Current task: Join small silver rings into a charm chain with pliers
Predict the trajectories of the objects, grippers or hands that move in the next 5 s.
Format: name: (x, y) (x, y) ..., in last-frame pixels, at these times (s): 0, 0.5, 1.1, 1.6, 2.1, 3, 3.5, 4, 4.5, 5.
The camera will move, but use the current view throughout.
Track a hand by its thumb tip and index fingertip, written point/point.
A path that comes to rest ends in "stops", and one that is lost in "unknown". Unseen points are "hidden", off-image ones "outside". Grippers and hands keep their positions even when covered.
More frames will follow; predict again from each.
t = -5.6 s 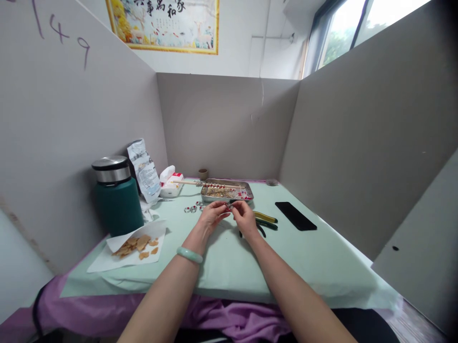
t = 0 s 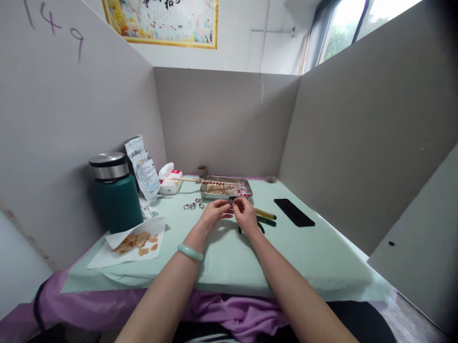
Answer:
left hand: (231, 205)/(231, 203) (231, 205)/(230, 204) (229, 201)/(229, 204) (232, 205)/(232, 205) (210, 203)/(212, 201) (229, 205)/(227, 202) (228, 204)/(226, 201) (229, 203)/(226, 203) (233, 208)/(228, 207) (227, 206)/(226, 208)

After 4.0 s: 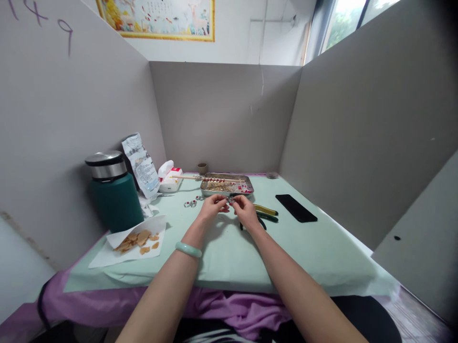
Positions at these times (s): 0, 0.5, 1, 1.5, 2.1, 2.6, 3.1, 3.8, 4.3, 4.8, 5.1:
left hand: (229, 200)/(227, 200) (234, 205)/(229, 204) (227, 203)/(227, 205) (192, 206)/(192, 204) (188, 199)/(188, 200) (229, 211)/(227, 209) (184, 229)/(183, 230) (142, 234)/(139, 242) outside (247, 215)/(252, 213) (235, 216)/(236, 217)
right hand: (233, 202)/(232, 202) (233, 203)/(232, 203) (230, 201)/(226, 199) (231, 201)/(224, 204) (231, 201)/(224, 206) (246, 196)/(241, 199) (240, 200)/(236, 203) (240, 200)/(235, 205) (244, 198)/(239, 202) stops

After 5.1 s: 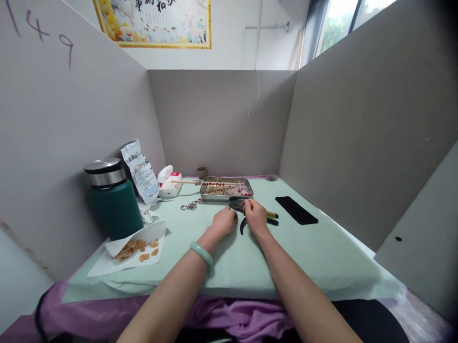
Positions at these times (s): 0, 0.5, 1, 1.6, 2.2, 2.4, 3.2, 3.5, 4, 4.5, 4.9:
black-handled pliers: (246, 220) (246, 220) (246, 222) (242, 216) (239, 212) (238, 211) (236, 212) (235, 211) (234, 212) (243, 216) (235, 210)
left hand: (236, 220)/(237, 221) (227, 210)/(232, 208) (228, 212)/(230, 210) (227, 209)/(229, 208) (228, 202)/(228, 204) (226, 202)/(226, 203) (228, 207)/(229, 206) (226, 208)/(229, 207) (225, 208)/(229, 210) (228, 205)/(232, 203) (228, 205)/(229, 203)
right hand: (247, 201)/(242, 205) (247, 205)/(246, 207) (251, 214)/(253, 211) (238, 204)/(235, 208) (239, 213)/(235, 210) (237, 212)/(232, 205) (235, 214)/(234, 211) (235, 215)/(235, 215) (235, 216)/(235, 216) (234, 214)/(232, 216) (234, 211)/(233, 217)

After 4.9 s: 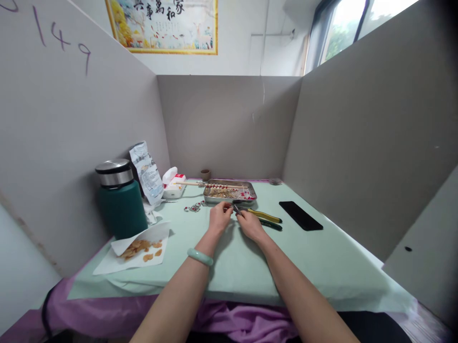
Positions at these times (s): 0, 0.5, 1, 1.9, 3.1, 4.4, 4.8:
black-handled pliers: (238, 213) (239, 214) (238, 216) (237, 216) (249, 210) (238, 211) (237, 211)
left hand: (231, 208)/(232, 206) (232, 207)/(232, 210) (229, 205)/(227, 209) (227, 208)/(224, 212) (227, 204)/(228, 207) (231, 203)/(232, 202) (231, 203)/(232, 206)
right hand: (237, 214)/(236, 220) (237, 216)/(235, 217) (235, 216)/(233, 220) (234, 219)/(232, 222) (251, 201)/(242, 200) (234, 212)/(234, 222) (234, 212)/(235, 224)

